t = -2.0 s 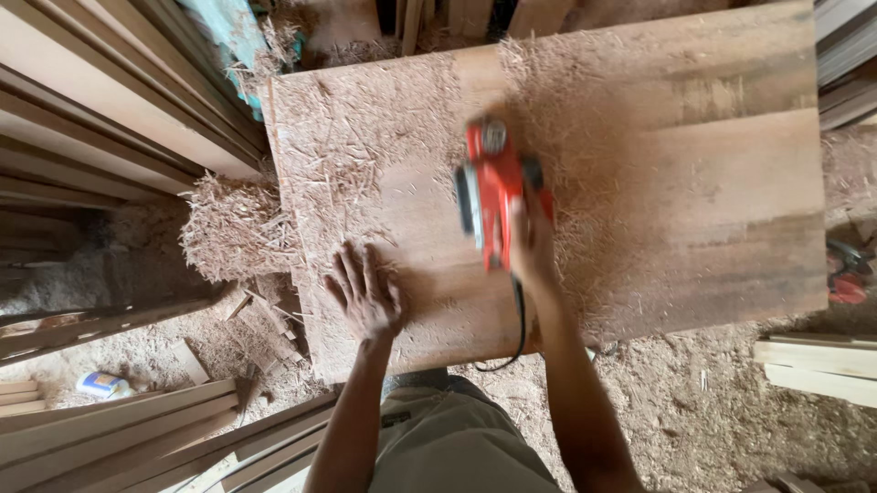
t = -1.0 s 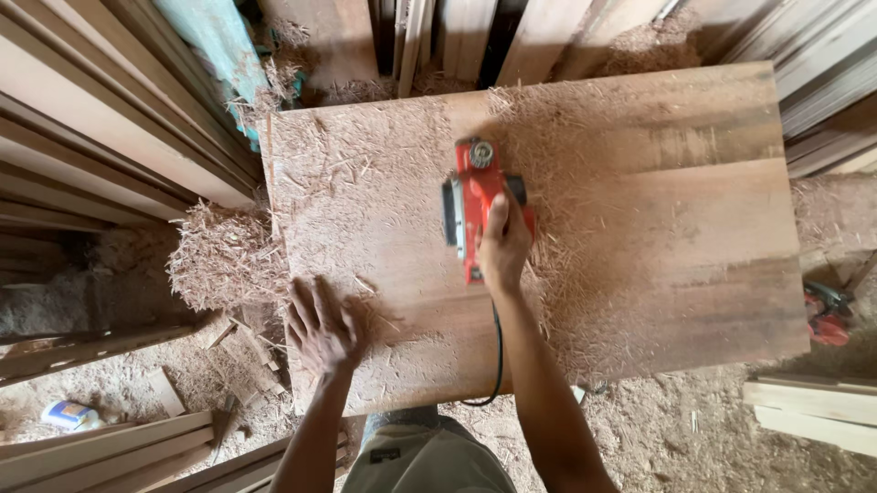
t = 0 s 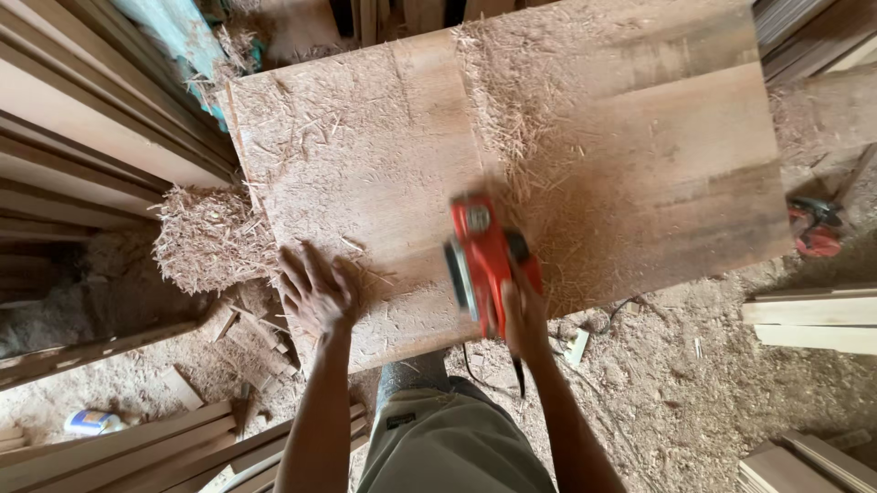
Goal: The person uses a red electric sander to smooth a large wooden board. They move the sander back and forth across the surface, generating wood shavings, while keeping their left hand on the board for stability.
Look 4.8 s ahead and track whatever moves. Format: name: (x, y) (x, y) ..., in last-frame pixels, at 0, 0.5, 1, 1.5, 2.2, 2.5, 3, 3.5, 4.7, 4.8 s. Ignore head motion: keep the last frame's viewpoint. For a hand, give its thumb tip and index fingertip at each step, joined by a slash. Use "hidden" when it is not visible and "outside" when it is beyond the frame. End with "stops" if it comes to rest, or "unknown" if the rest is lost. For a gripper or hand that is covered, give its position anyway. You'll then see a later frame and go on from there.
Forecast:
red electric hand planer (sander): (488, 266) (478, 264) (412, 26) (485, 277) (421, 96) (408, 78) (495, 314) (552, 298) (503, 279) (503, 279)
left hand: (337, 261)/(299, 241) (343, 253)/(305, 233) (346, 251)/(307, 236) (349, 256)/(310, 236) (347, 245)/(309, 230) (349, 244)/(311, 228) (357, 238)/(316, 217) (505, 280)/(514, 260) (460, 297)/(463, 294) (443, 281)/(448, 276)
right hand: (508, 284)/(501, 254) (489, 278)/(492, 251) outside (504, 301)/(501, 271) (425, 79)/(419, 65) (414, 63)/(394, 60) (508, 332)/(505, 312) (501, 325)/(505, 298) (482, 336)/(485, 328) (481, 334)/(483, 323)

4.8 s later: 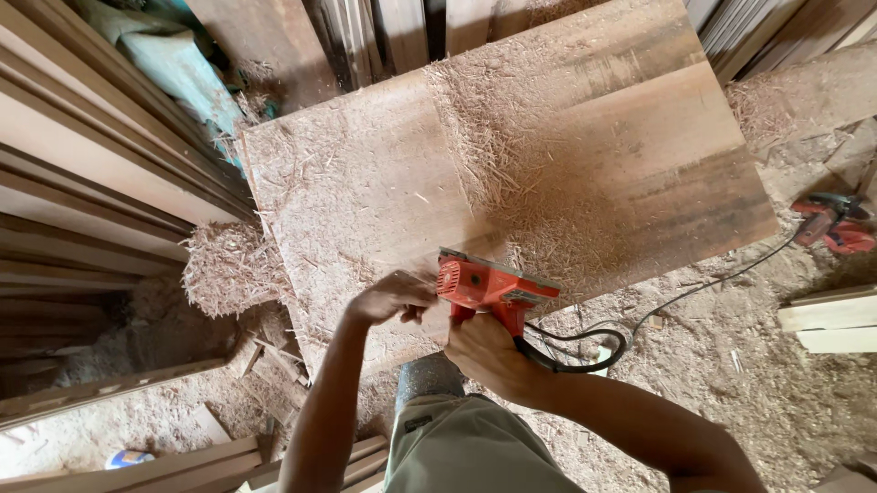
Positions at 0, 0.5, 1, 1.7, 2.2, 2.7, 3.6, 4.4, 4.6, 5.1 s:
red electric hand planer (sander): (491, 290) (487, 295) (535, 332) (481, 242) (417, 91) (452, 209) (450, 201) (405, 76) (429, 139) (503, 341)
left hand: (431, 295)/(437, 291) (444, 319)/(448, 317) (394, 247)/(364, 227) (384, 255)/(357, 234) (379, 260)/(352, 237) stops
right hand: (472, 346)/(474, 335) (473, 355)/(478, 344) (552, 335)/(549, 316) (495, 239)/(490, 224) (426, 66)/(426, 68) (467, 209)/(457, 200) (459, 194)/(460, 185) (406, 50)/(405, 36) (439, 127)/(439, 111) (520, 364)/(521, 341)

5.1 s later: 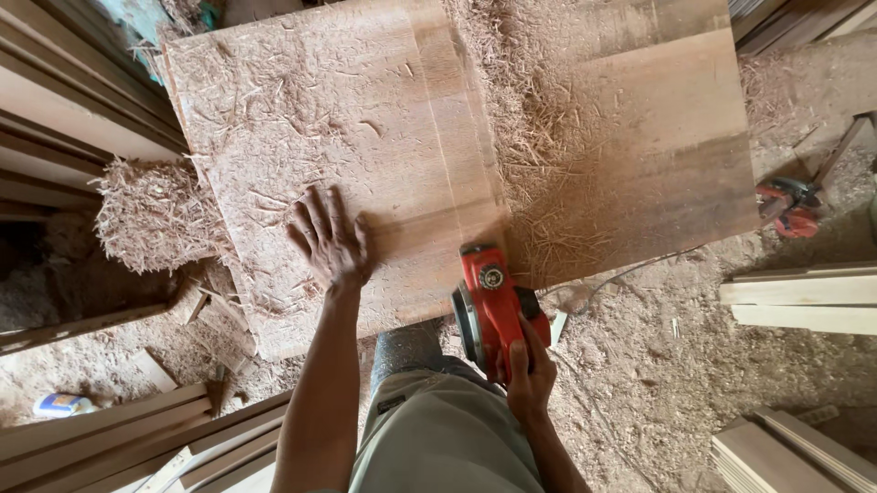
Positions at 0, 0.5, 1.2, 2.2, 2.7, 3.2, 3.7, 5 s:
red electric hand planer (sander): (499, 315) (479, 216) (431, 40) (492, 300) (460, 136) outside (499, 278) outside
right hand: (517, 340)/(515, 315) (495, 224)/(495, 202) (444, 12)/(441, 10) (514, 323)/(509, 297) (473, 123)/(471, 110) outside (510, 310)/(515, 281) outside

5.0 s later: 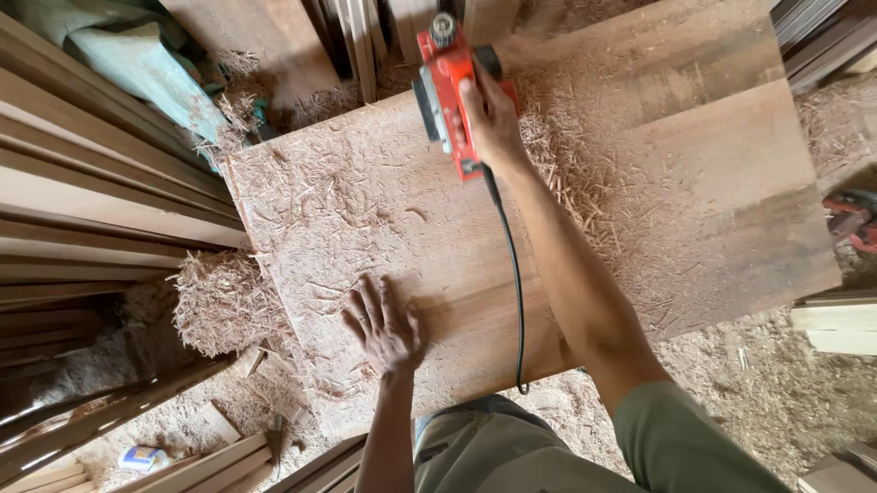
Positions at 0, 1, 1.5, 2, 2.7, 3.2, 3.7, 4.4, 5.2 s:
red electric hand planer (sander): (459, 96) (495, 271) (435, 124) (526, 381) (497, 196) (476, 147) (563, 425) (598, 382) (551, 269)
left hand: (413, 303)/(382, 276) (407, 312)/(383, 284) (406, 310)/(380, 281) (408, 310)/(382, 281) (404, 318)/(379, 292) (403, 317)/(376, 288) (414, 322)/(385, 295) (453, 332)/(454, 322) (406, 296)/(360, 280)
right hand: (464, 82)/(464, 52) (504, 273)/(502, 248) (447, 109)/(430, 92) (542, 413)/(541, 379) (510, 181)/(491, 180) (487, 140)/(483, 112) (575, 450)/(574, 413) (559, 418)/(556, 376) (570, 260)/(559, 247)

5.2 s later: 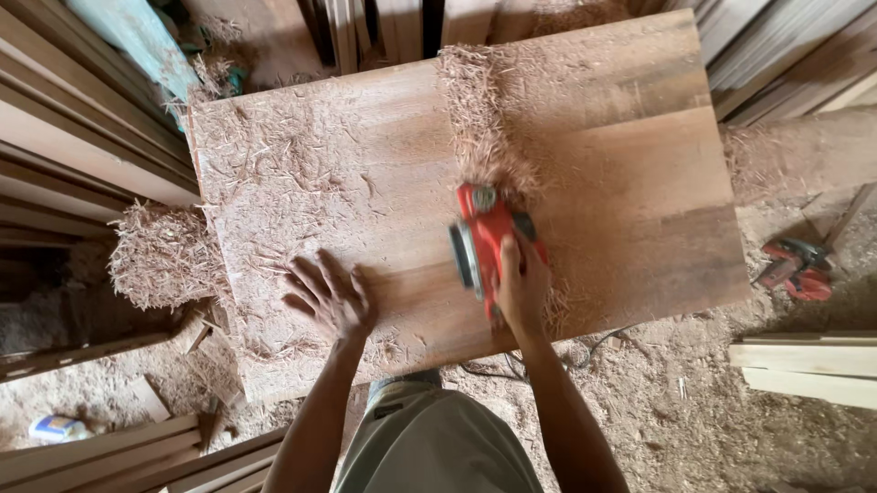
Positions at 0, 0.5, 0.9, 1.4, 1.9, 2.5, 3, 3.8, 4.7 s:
red electric hand planer (sander): (492, 249) (455, 102) (509, 331) (499, 285) (482, 203) (438, 62) (504, 321) (487, 224) (448, 73)
left hand: (357, 270)/(313, 251) (354, 274)/(314, 254) (353, 268)/(314, 249) (357, 281)/(319, 258) (360, 283)/(322, 262) (364, 287)/(328, 267) (356, 290)/(319, 269) (361, 291)/(324, 269) (364, 291)/(330, 270)
right hand: (509, 240)/(502, 231) (467, 90)/(466, 66) (524, 358)/(527, 328) (509, 290)/(509, 269) (498, 191)/(496, 177) (448, 30)/(441, 18) (522, 347)/(524, 314) (498, 219)/(504, 198) (460, 49)/(466, 23)

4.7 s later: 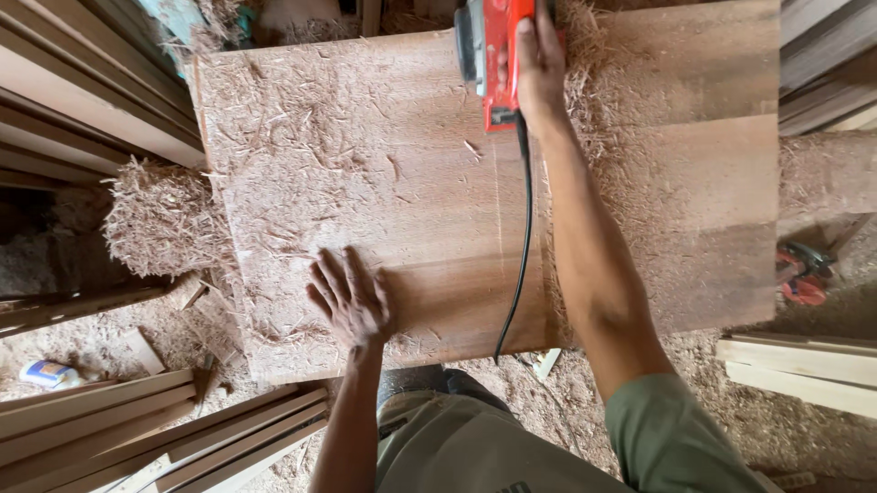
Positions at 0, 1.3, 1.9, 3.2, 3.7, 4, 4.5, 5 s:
red electric hand planer (sander): (504, 48) (527, 196) (503, 23) (525, 243) (525, 132) (507, 20) (524, 306) (536, 337)
left hand: (380, 273)/(343, 246) (378, 292)/(352, 259) (381, 290)/(354, 258) (377, 297)/(348, 263) (379, 294)/(352, 262) (379, 294)/(351, 263) (372, 297)/(339, 263) (371, 306)/(343, 273)
right hand: (526, 23)/outside (548, 185)/(553, 161) outside (542, 249)/(545, 224) (552, 114)/(538, 102) outside (538, 335)/(537, 298) (544, 360)/(549, 332)

